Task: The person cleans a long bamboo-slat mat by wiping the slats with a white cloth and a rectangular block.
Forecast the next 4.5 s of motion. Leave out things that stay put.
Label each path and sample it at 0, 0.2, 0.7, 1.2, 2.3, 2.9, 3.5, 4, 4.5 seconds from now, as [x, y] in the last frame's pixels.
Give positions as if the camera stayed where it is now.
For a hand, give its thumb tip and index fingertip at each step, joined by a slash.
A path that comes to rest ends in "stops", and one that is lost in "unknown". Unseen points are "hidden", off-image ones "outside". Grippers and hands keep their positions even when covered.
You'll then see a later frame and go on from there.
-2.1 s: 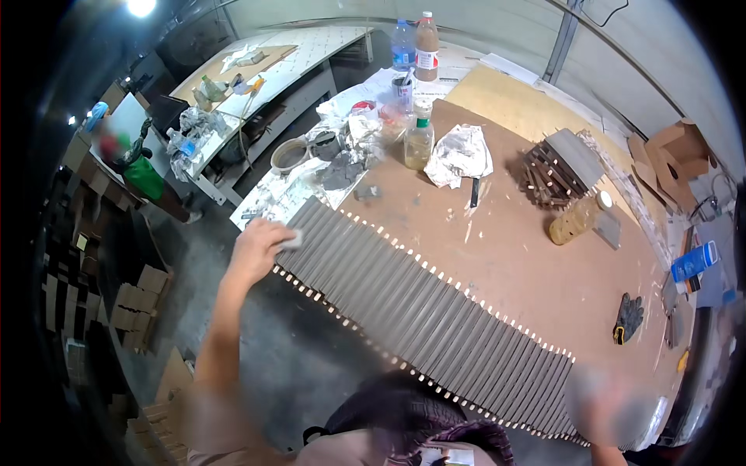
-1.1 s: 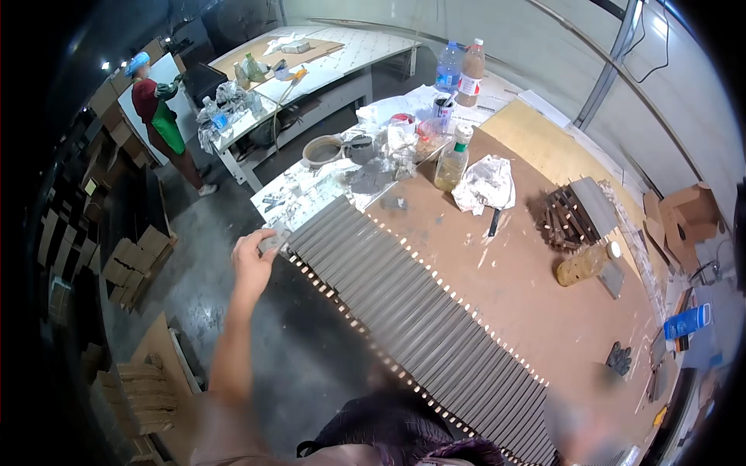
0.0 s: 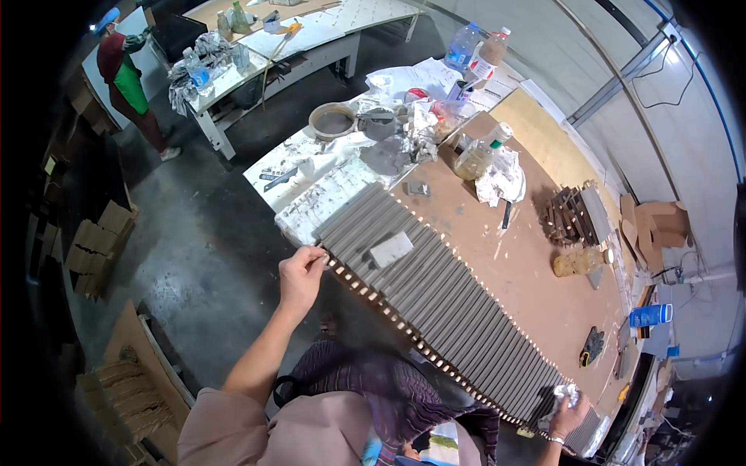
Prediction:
small grey rectangular block: [392, 249] [392, 249] [391, 247] [425, 282] [430, 287] [417, 286] stops
white wiping cloth: [565, 395] [552, 391] [549, 391] [548, 395] hidden [459, 327] [359, 263] [433, 296] [378, 274]
left hand: [324, 257]/[322, 252] [328, 260]/[325, 256] [382, 265]/[380, 248] [409, 292]/[412, 282] [443, 313]/[449, 302] [459, 344]/[468, 323] [380, 302]/[389, 291] [391, 319]/[409, 300] [366, 293]/[375, 291]
right hand: [568, 397]/[578, 392] [551, 397]/[561, 391] [549, 397]/[557, 393] [543, 394]/[556, 388] [547, 377]/[557, 376] [458, 338]/[470, 303] [333, 273]/[351, 236] [453, 302]/[472, 289] [382, 270]/[395, 250]

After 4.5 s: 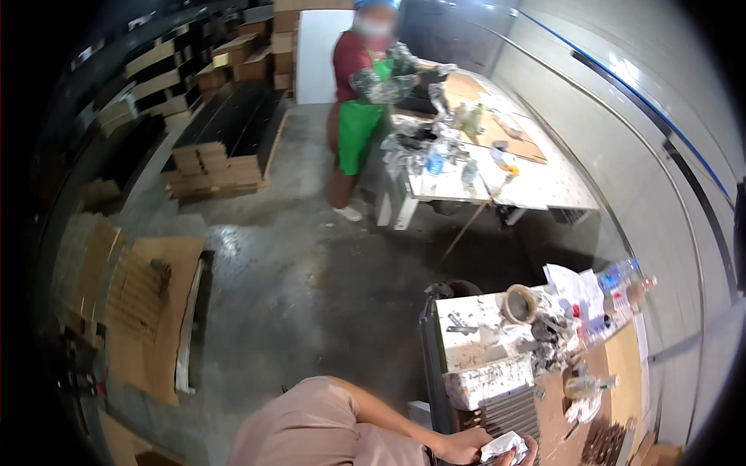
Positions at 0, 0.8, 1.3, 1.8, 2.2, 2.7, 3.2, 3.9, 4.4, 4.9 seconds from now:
white wiping cloth: [504, 447] [481, 412] [489, 411] [498, 420] [503, 428] [495, 335] [381, 281] [443, 356] [462, 359] [459, 379]
left hand: [489, 456]/[495, 456] [356, 317]/[359, 304] [415, 320]/[420, 311] [476, 432]/[486, 427] [488, 399]/[484, 400] [423, 223]/[435, 226] [364, 198]/[390, 198] [408, 375]/[406, 376] [424, 315]/[426, 312] [447, 369]/[457, 350]
right hand: [509, 447]/[520, 437] [491, 402]/[492, 390] [498, 405]/[497, 391] [508, 424]/[514, 409] [517, 440]/[530, 423] [554, 415]/[555, 403] [432, 398]/[438, 365] [450, 349]/[445, 339] [501, 352]/[498, 347] [491, 376]/[485, 359]

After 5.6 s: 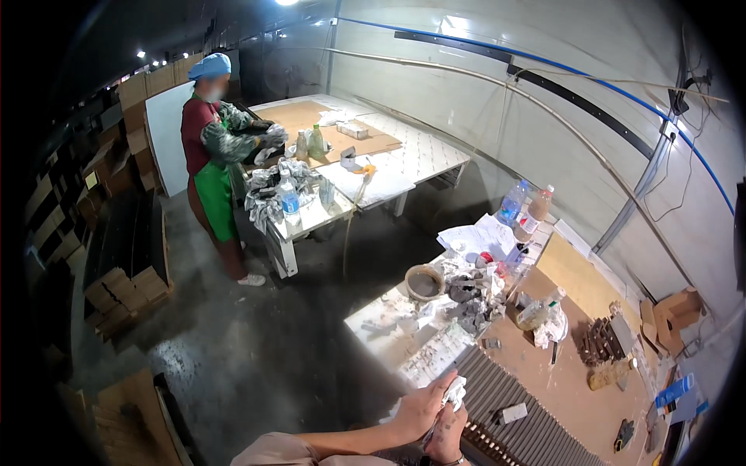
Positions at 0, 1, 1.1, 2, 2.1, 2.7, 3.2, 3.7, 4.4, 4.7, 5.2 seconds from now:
small grey rectangular block: [514, 412] [478, 387] [472, 382] [533, 435] [510, 399] [510, 374] [511, 400] [498, 374] [539, 425] [557, 447] hidden
white wiping cloth: [452, 394] outside outside outside outside [594, 464] stops
left hand: [445, 403]/[451, 371] [452, 402]/[465, 389] [451, 394]/[463, 385] [514, 443]/[523, 437] [495, 410]/[505, 401] [498, 388]/[509, 374] [501, 400]/[514, 387] [490, 386]/[504, 372] [528, 431]/[540, 420] [542, 453]/[557, 446] [559, 454]/[569, 447]
right hand: [446, 396]/[440, 389] outside/[612, 464] outside outside outside outside outside outside/[595, 459] outside/[594, 461] outside/[592, 456] [579, 462]/[592, 451]

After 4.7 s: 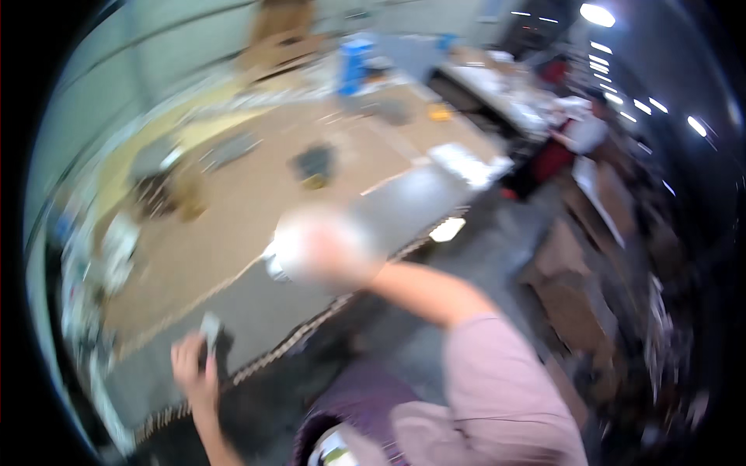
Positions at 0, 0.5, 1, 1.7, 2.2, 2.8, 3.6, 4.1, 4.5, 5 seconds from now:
white wiping cloth: [294, 247] [306, 247] [304, 242] [295, 240] [310, 232] [309, 232] [309, 232] [314, 232] [367, 243] [464, 262]
left hand: [207, 357]/[201, 338] [232, 321]/[226, 307] [222, 314]/[215, 299] [218, 314]/[207, 301] [229, 304]/[223, 295] [225, 301]/[216, 291] [222, 298]/[214, 289] [234, 293]/[227, 283] [279, 275]/[273, 262] [372, 308]/[374, 294]
right hand: [302, 266]/[295, 244] [288, 269]/[285, 243] [283, 267]/[283, 240] [277, 265]/[275, 246] [276, 257]/[276, 233] [277, 259]/[278, 237] [276, 261]/[276, 237] [283, 258]/[284, 237] [280, 237]/[280, 212] [426, 248]/[449, 248]

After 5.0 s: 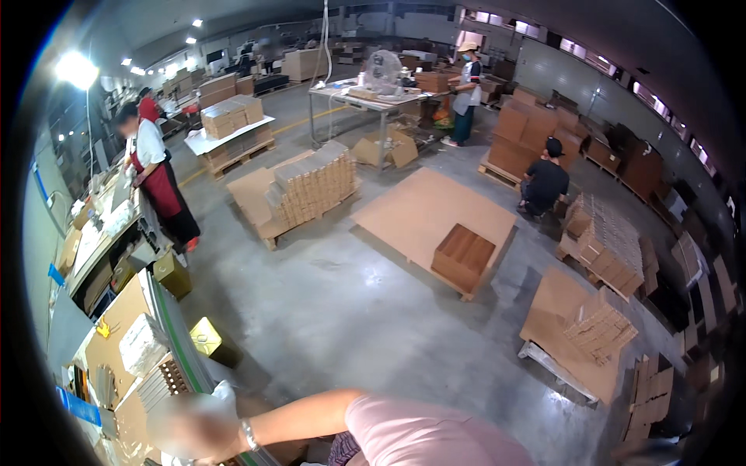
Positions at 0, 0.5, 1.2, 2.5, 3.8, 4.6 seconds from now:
white wiping cloth: [192, 419] [320, 395] [231, 381] hidden [168, 358] [187, 367]
left hand: outside [311, 450]/[297, 445] [262, 414]/[248, 410] outside outside outside
right hand: [187, 454]/[181, 439] [329, 397]/[321, 380] [241, 379]/[231, 365] [123, 421]/[112, 418] [178, 358]/[163, 341] [194, 368]/[180, 353]

